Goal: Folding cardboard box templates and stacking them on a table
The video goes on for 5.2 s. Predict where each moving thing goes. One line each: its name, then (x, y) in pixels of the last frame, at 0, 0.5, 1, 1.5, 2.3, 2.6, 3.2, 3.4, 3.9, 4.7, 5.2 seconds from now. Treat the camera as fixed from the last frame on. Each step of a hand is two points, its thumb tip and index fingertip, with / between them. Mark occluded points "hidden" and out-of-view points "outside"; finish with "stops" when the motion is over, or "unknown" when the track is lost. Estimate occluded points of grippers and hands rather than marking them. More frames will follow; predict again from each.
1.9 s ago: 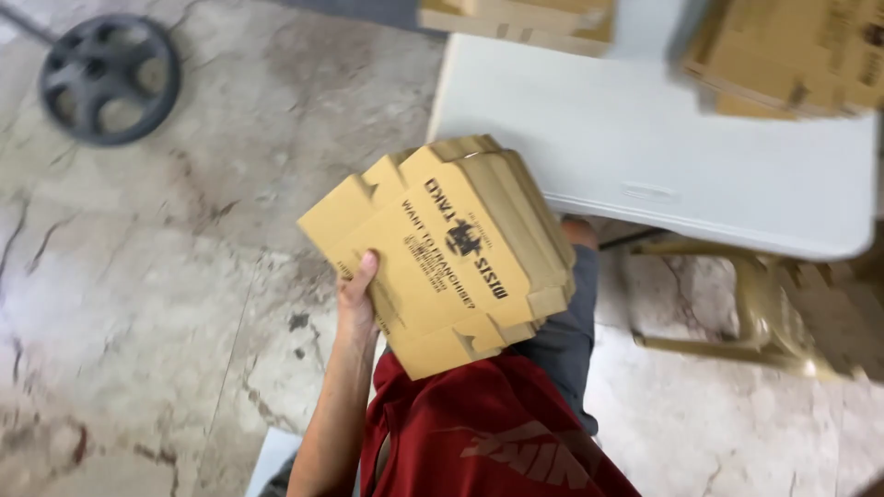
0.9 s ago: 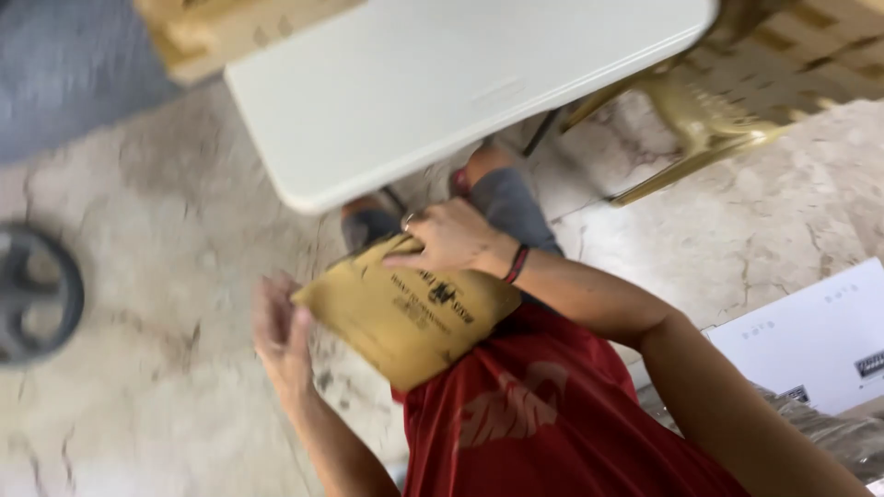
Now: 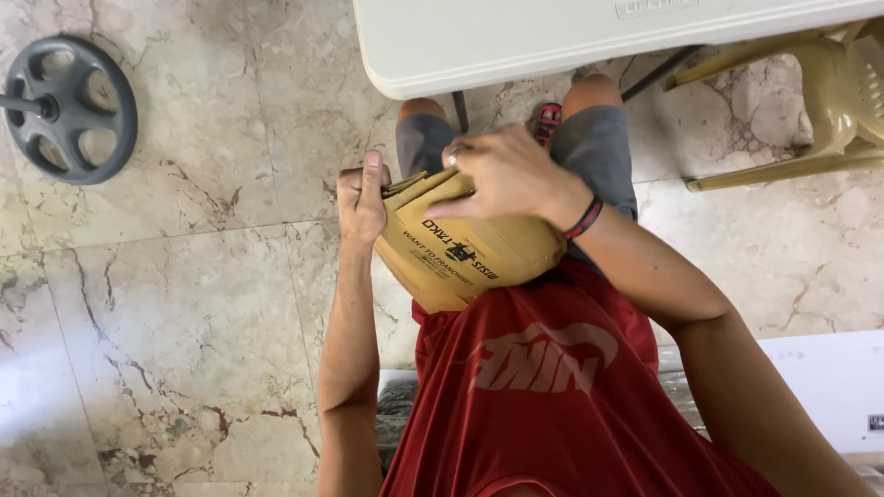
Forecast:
bundle of flat brown printed box templates: (463, 244) (461, 252) (454, 266) (455, 266) (448, 243) stops
left hand: (371, 156)/(382, 202) (337, 187)/(361, 230) (317, 227)/(351, 264) (319, 227)/(352, 263) (326, 205)/(349, 246) (324, 210)/(348, 248) (332, 190)/(355, 234) stops
right hand: (427, 224)/(456, 179) (525, 265)/(503, 236) (525, 267)/(500, 253) (523, 263)/(503, 248) (513, 260)/(483, 219) (513, 247)/(487, 216) (509, 222)/(477, 212) (506, 245)/(483, 210) (510, 240)/(486, 205) (508, 249)/(480, 208) (500, 212)/(477, 191)

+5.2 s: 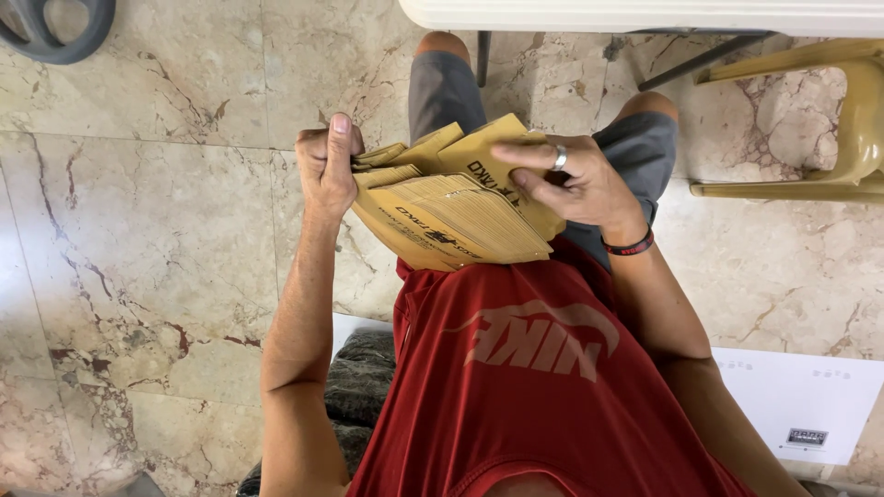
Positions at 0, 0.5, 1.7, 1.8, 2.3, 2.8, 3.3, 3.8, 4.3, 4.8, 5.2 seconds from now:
left hand: (340, 119)/(355, 172) (342, 119)/(357, 169) (346, 120)/(362, 170) (345, 120)/(362, 170) (348, 121)/(350, 171) (349, 120)/(349, 171) (355, 117)/(357, 171) (355, 123)/(357, 171) (359, 122)/(363, 171) stops
right hand: (517, 181)/(499, 153) (512, 227)/(492, 174) (510, 224)/(492, 169) (511, 221)/(492, 169) (518, 161)/(479, 153) (504, 217)/(482, 151) (501, 213)/(476, 155) (498, 213)/(476, 157) (509, 172)/(468, 159) (496, 216)/(473, 162) (496, 166)/(461, 163)

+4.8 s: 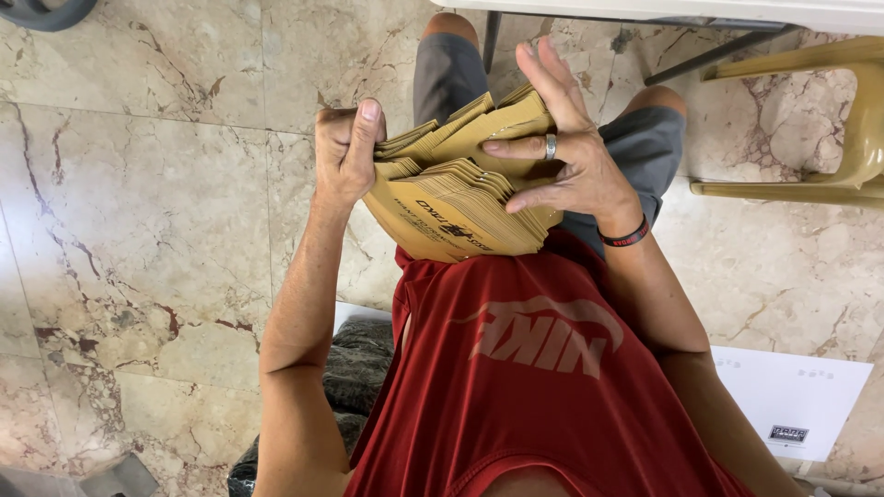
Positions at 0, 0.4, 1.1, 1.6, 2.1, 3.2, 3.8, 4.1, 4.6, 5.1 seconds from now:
left hand: (371, 105)/(367, 156) (372, 103)/(370, 157) (374, 108)/(372, 159) (378, 106)/(374, 157) (381, 107)/(375, 158) (386, 111)/(375, 159) (385, 112)/(378, 161) (386, 112)/(380, 161) (389, 116)/(379, 163) (389, 105)/(378, 159)
right hand: (506, 206)/(485, 149) (507, 154)/(472, 150) (496, 206)/(482, 153) (491, 234)/(471, 154) (492, 204)/(479, 155) (483, 210)/(469, 164) (486, 205)/(470, 166) (482, 185)/(464, 171) (478, 212)/(463, 170) (483, 181)/(479, 151)

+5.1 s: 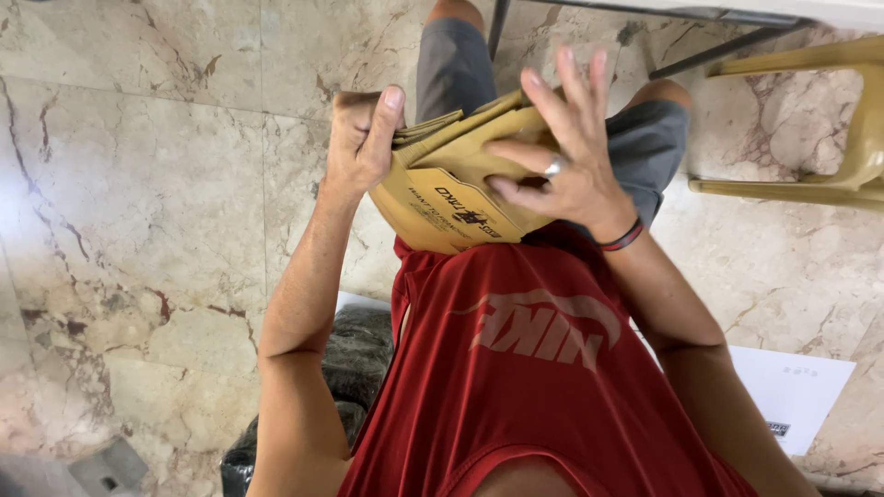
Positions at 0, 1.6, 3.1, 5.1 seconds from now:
bundle of flat brown printed box templates: (464, 175) (440, 175) outside outside
left hand: (395, 96)/(381, 150) (407, 150)/(412, 115) outside outside
right hand: (487, 176)/(484, 145) (676, 151)/(655, 100) outside unknown

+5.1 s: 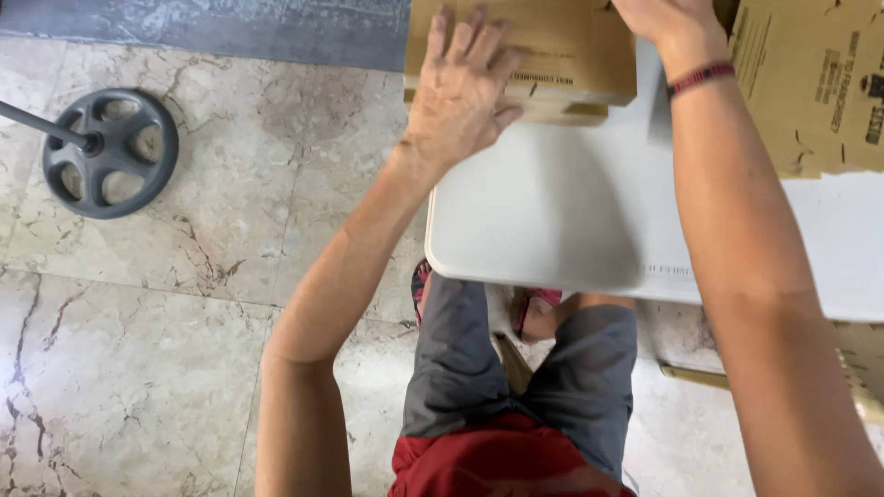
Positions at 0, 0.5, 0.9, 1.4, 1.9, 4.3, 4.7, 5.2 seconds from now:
bundle of flat brown printed box templates: (522, 48) (521, 27) (525, 37) (530, 50) stops
bundle of flat brown printed box templates: (815, 83) (815, 83) (815, 83) (815, 83) (815, 83) (880, 201) (665, 202) (666, 206)
left hand: (520, 114)/(515, 53) (518, 103)/(513, 63) (476, 41)/outside (442, 111)/(381, 47) (427, 109)/(423, 85) (676, 257)/(671, 191) (568, 216)/(560, 157) (564, 221)/(555, 166)

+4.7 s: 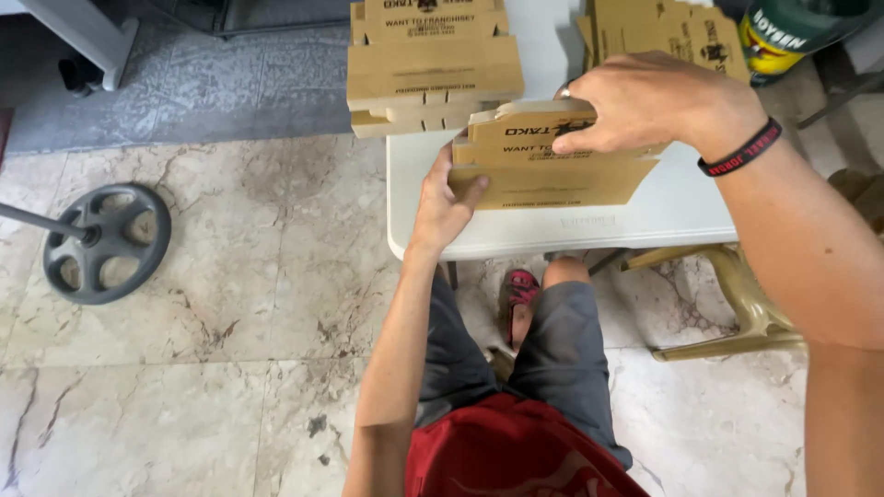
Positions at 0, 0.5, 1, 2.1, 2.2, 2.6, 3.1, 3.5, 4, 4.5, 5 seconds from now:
bundle of flat brown printed box templates: (555, 155) (559, 159) (536, 211) (463, 344) (463, 354) (458, 369) (466, 378) (458, 379) (470, 391) (472, 391) (474, 382)
left hand: (485, 178)/(468, 135) (486, 186)/(468, 144) (370, 229)/(404, 182) (431, 349)/(418, 334) (431, 357)/(422, 332) (374, 357)/(358, 313) (396, 292)/(399, 339) (404, 289)/(400, 331) (387, 304)/(393, 347) stops
right hand: (555, 148)/(572, 90) (538, 149)/(581, 129) (550, 204)/(637, 165) (471, 292)/(498, 295) (472, 304)/(507, 308) (456, 322)/(491, 331) (434, 351)/(479, 343) (434, 335)/(472, 335) (527, 316)/(493, 320) (523, 388)/(505, 371) (517, 356)/(500, 346)

